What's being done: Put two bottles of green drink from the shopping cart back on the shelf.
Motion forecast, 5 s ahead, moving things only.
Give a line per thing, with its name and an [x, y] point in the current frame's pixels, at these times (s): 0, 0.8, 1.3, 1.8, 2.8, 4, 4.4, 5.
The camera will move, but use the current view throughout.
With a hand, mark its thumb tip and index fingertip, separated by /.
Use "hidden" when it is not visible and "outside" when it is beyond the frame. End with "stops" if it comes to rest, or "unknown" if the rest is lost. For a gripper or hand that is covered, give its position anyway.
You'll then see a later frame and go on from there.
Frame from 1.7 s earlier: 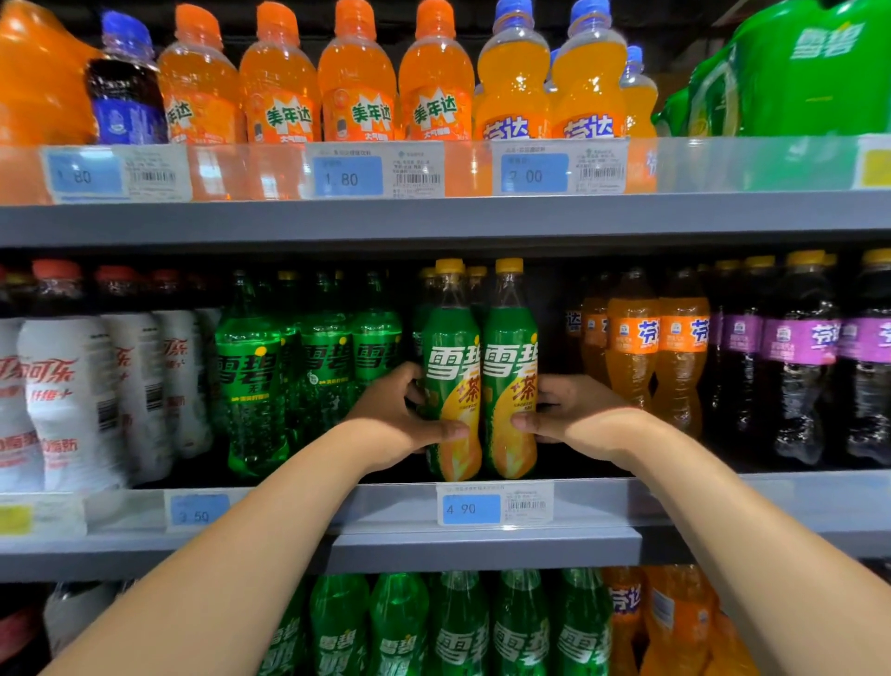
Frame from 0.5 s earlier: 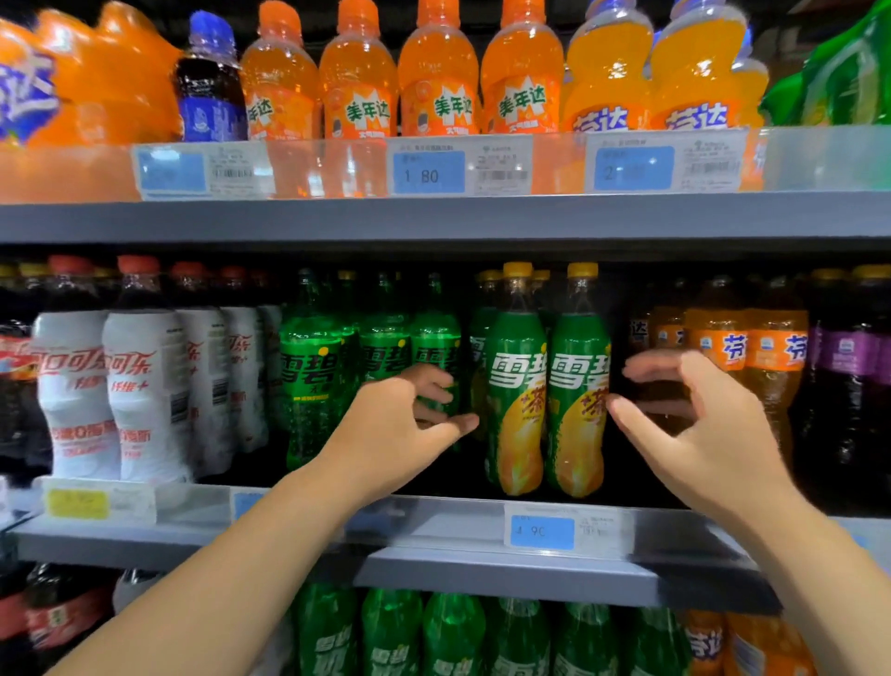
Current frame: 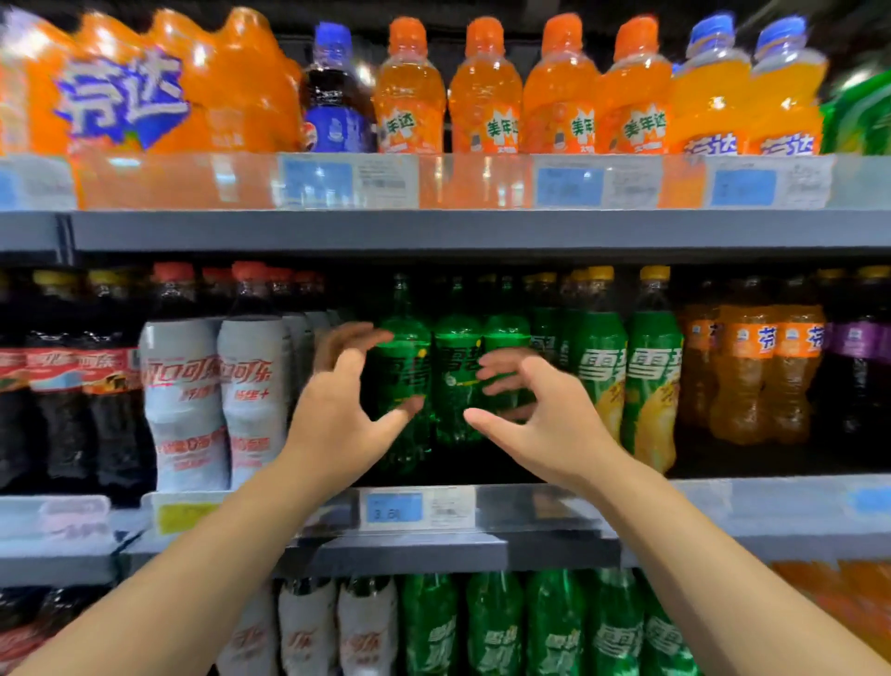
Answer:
green Sprite bottle with green cap: [401, 374] [405, 377] [436, 376] [458, 374] [466, 378] stops
white Coca-Cola bottle with red cap: [182, 383] [182, 383] [182, 383] [182, 383] [182, 383] [205, 387] [205, 384] [215, 385]
left hand: [416, 405]/[384, 348] [415, 408]/[379, 336] [422, 423]/[414, 390] [430, 433]/[434, 372] [181, 438]/[120, 397] [194, 468]/[198, 420] [193, 468]/[199, 426] [201, 471]/[200, 440]
right hand: [461, 411]/[475, 362] [454, 409]/[469, 368] [434, 431]/[456, 384] [451, 426]/[486, 377] [226, 446]/[290, 402] [250, 445]/[265, 426] [251, 444]/[262, 429] [237, 452]/[252, 434]

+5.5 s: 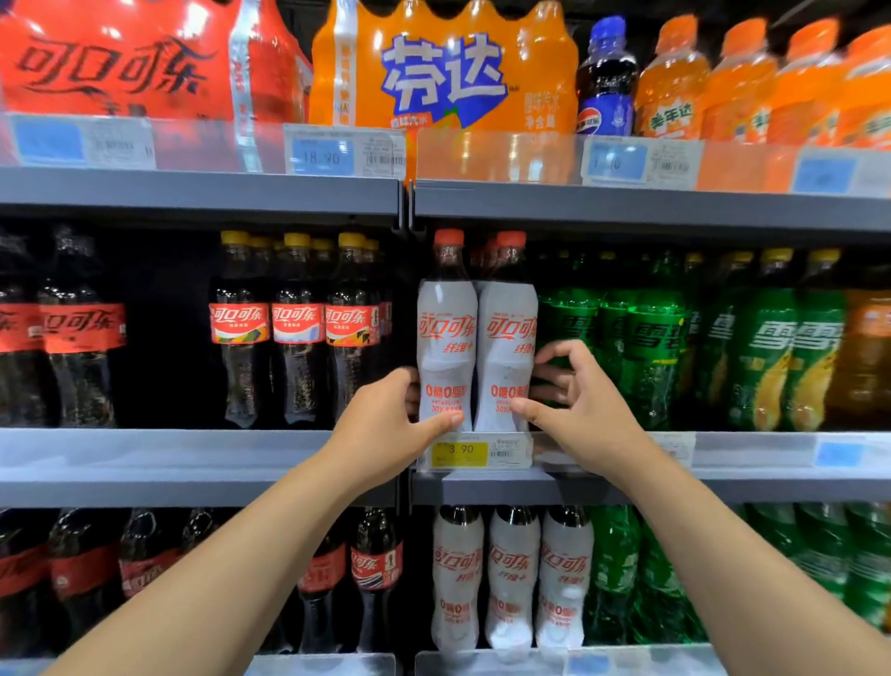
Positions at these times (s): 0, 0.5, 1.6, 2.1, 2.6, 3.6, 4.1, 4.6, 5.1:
left hand: [462, 414]/[435, 384] [439, 407]/[449, 376] [235, 367]/[204, 304] [261, 357]/[220, 295] [256, 356]/[201, 280] outside outside outside outside
right hand: [511, 405]/[532, 366] [522, 404]/[522, 371] [300, 385]/[342, 331] [338, 373]/[389, 344] [336, 376]/[386, 339] outside outside outside/[10, 343] outside/[21, 343]

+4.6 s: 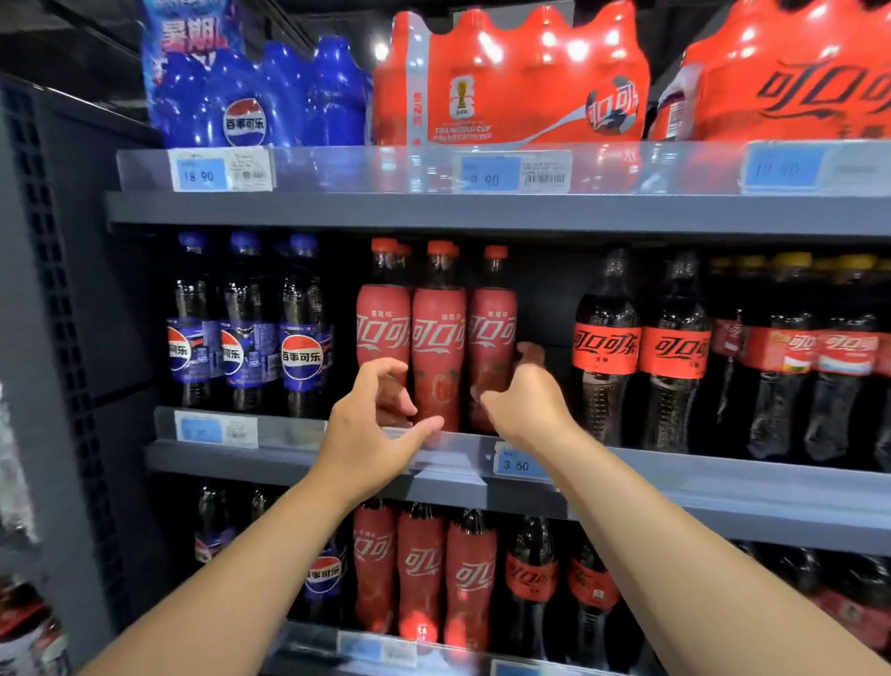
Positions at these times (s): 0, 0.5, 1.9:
right hand: [478, 387]/[516, 355] [482, 376]/[510, 355] [485, 394]/[513, 391]

